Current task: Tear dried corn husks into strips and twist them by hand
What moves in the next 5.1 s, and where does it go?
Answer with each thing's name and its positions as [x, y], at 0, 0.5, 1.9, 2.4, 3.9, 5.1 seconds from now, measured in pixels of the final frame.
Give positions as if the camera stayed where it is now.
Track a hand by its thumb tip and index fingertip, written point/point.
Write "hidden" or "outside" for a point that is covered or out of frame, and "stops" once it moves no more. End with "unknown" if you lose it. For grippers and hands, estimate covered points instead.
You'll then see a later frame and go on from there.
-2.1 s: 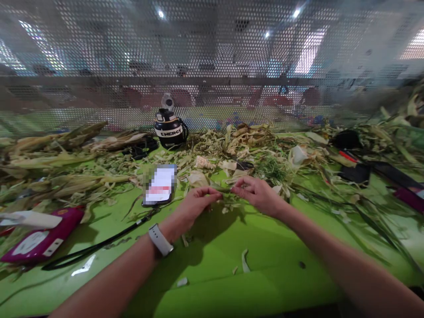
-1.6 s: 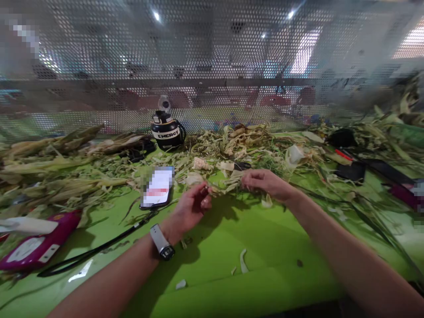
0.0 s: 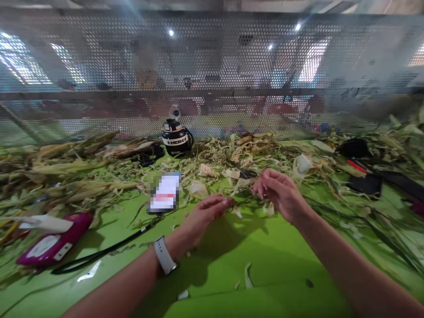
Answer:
small twisted corn husk strip: [240, 199] [229, 201] [226, 214] [221, 192] [211, 188] [216, 190]
black-handled scissors: [246, 174] [246, 174] [246, 174] [246, 174] [238, 205] [238, 199]
left hand: [229, 203]/[231, 203] [228, 203]/[225, 199] [234, 211]/[226, 221] [217, 187]/[218, 192] [213, 186]/[208, 184] [221, 193]/[217, 192]
right hand: [258, 178]/[264, 188] [230, 207]/[235, 218] [235, 210]/[240, 216] [249, 170]/[252, 172] [241, 217]/[246, 211] [242, 210]/[247, 204]

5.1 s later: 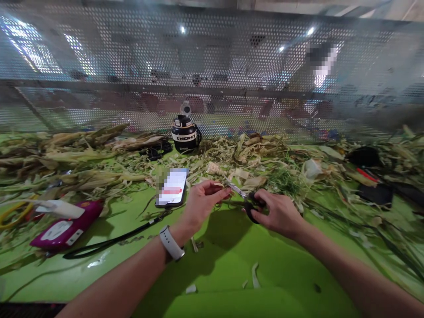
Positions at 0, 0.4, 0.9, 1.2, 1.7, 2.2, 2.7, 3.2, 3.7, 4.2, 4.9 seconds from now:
small twisted corn husk strip: [227, 188] [228, 188] [224, 183] [225, 182] [226, 184] [230, 187] [230, 189] [230, 188] [235, 194] stops
black-handled scissors: [246, 199] [251, 195] [251, 205] [249, 202] [248, 197] [250, 196] [252, 195] [256, 202] stops
left hand: [231, 191]/[227, 190] [230, 187]/[226, 186] [223, 183]/[219, 182] [224, 184]/[220, 182] [227, 186]/[223, 185] [230, 189]/[226, 188] [229, 189]/[226, 188] [229, 188]/[227, 188] [232, 194]/[231, 193] stops
right hand: [250, 210]/[255, 205] [251, 204]/[258, 206] [246, 214]/[252, 214] [245, 211]/[253, 211] [249, 209]/[257, 205] [252, 207]/[256, 200] [254, 204]/[259, 204] [250, 209]/[257, 211] stops

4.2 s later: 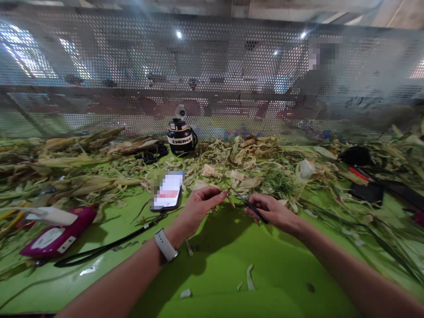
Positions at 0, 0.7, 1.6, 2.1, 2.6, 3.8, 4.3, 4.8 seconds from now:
small twisted corn husk strip: [229, 196] [229, 197] [216, 189] [222, 192] [225, 191] [215, 182] [215, 181] [217, 186]
black-handled scissors: [250, 207] [250, 206] [247, 193] [246, 202] [247, 203] [247, 199] [249, 197] [246, 202]
left hand: [227, 197]/[226, 196] [227, 197]/[226, 195] [219, 187]/[213, 182] [218, 186]/[212, 184] [222, 188]/[216, 187] [215, 186]/[210, 183] [215, 184]/[210, 181] [218, 187]/[211, 185]
right hand: [244, 212]/[251, 213] [244, 213]/[251, 213] [249, 199]/[252, 208] [242, 208]/[249, 215] [240, 211]/[252, 214] [243, 209]/[252, 211] stops

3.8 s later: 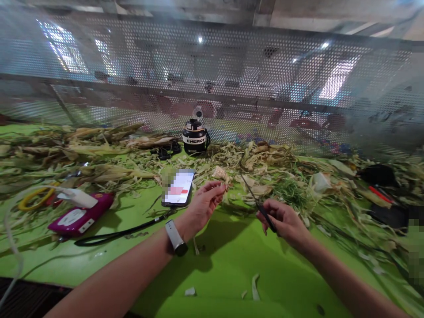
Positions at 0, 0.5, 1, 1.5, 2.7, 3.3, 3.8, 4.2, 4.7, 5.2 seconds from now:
small twisted corn husk strip: [227, 185] [227, 184] [228, 189] [231, 189] [223, 179] [235, 191] [247, 202] [249, 205] [249, 205] [243, 217]
black-handled scissors: [259, 206] [260, 204] [257, 209] [258, 208] [245, 229] [245, 233] [248, 245] stops
left hand: [226, 188]/[221, 185] [227, 187]/[221, 183] [230, 190]/[223, 187] [232, 191]/[224, 189] [223, 182]/[219, 177] [235, 196]/[230, 189] [243, 206]/[241, 199] [248, 214]/[247, 203] [247, 214]/[248, 200] [239, 227]/[249, 207]
right hand: [254, 216]/[262, 218] [253, 212]/[262, 217] [252, 214]/[257, 222] [252, 213]/[261, 221] [250, 240]/[246, 232] [250, 243]/[248, 235] [255, 215]/[252, 206] [251, 210]/[254, 212] [250, 212]/[252, 219] [247, 222]/[250, 229]

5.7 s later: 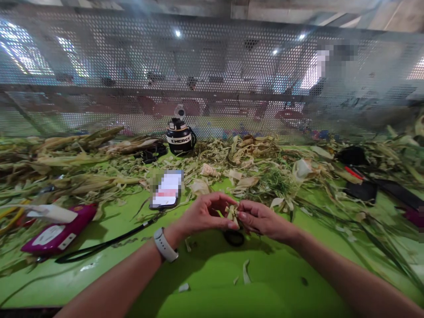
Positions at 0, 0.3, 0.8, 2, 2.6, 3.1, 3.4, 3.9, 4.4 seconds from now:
small twisted corn husk strip: [233, 214] [232, 217] [234, 200] [247, 206] [237, 210] [238, 204] [234, 210] [257, 186] [230, 147]
left hand: [235, 228]/[236, 206] [234, 227]/[236, 212] [232, 202]/[230, 193] [237, 216]/[233, 218] [239, 211]/[236, 209] [239, 212]/[235, 210] [234, 200]/[230, 211] [240, 214]/[237, 215] [243, 237]/[245, 234]
right hand: [237, 215]/[239, 222] [237, 219]/[240, 224] [235, 206]/[236, 208] [253, 186]/[255, 198] [241, 196]/[243, 204] [240, 197]/[239, 199] [239, 201]/[238, 204] [263, 179]/[262, 182] [236, 144]/[236, 152]

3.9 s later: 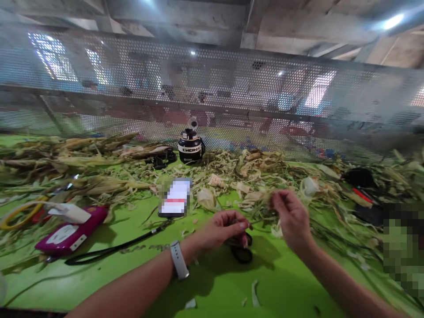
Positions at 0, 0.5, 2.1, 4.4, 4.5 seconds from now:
small twisted corn husk strip: [267, 202] [242, 161] hidden hidden hidden
long pale dried corn husk: hidden hidden [258, 176] [235, 235] [238, 241]
left hand: [251, 229]/[247, 230] [255, 253]/[255, 251] [239, 211]/[231, 191] [253, 242]/[251, 257] [252, 259]/[245, 266]
right hand: [273, 195]/[272, 198] [249, 159]/[247, 167] [253, 171]/[253, 174] [250, 204]/[264, 222] [251, 208]/[268, 224]

